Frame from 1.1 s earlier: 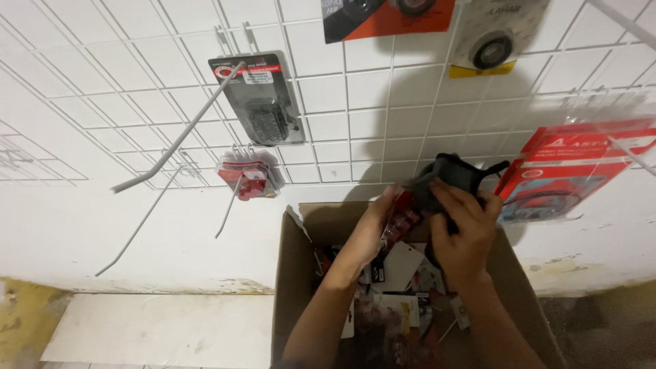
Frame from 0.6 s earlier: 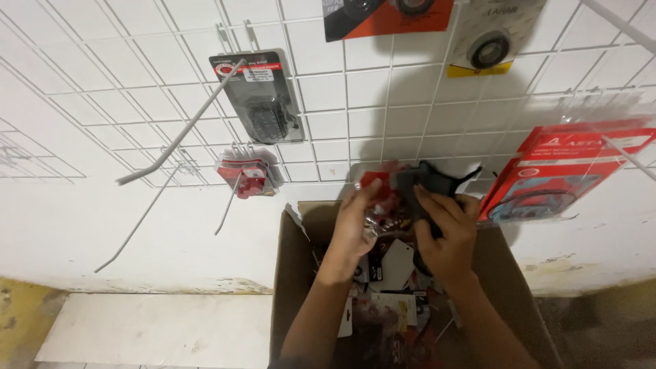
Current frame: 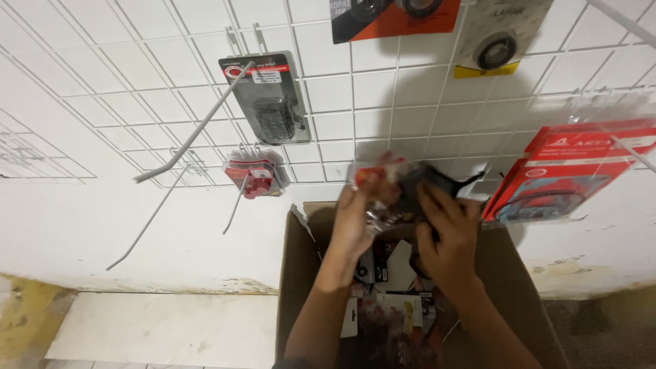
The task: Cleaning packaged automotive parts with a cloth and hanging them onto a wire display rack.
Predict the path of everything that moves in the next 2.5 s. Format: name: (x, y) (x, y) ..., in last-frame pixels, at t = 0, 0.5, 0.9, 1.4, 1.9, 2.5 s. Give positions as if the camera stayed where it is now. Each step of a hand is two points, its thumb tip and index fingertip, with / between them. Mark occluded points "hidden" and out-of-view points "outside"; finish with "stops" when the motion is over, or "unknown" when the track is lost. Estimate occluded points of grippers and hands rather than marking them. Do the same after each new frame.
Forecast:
small red and clear parts packet: (381, 193) (365, 186) (367, 190) (374, 191) (362, 182) (374, 191)
dark grey cloth: (428, 191) (391, 224) (394, 230) (396, 226) (393, 225) (415, 236)
left hand: (373, 165)/(387, 172) (336, 180)/(345, 161) (335, 185)/(355, 164) (338, 216)/(377, 201) (341, 184)/(345, 156) (358, 188)/(366, 162)
right hand: (426, 219)/(415, 190) (386, 253)/(376, 229) (392, 254)/(382, 236) (388, 254)/(378, 236) (391, 250)/(375, 238) (396, 266)/(382, 249)

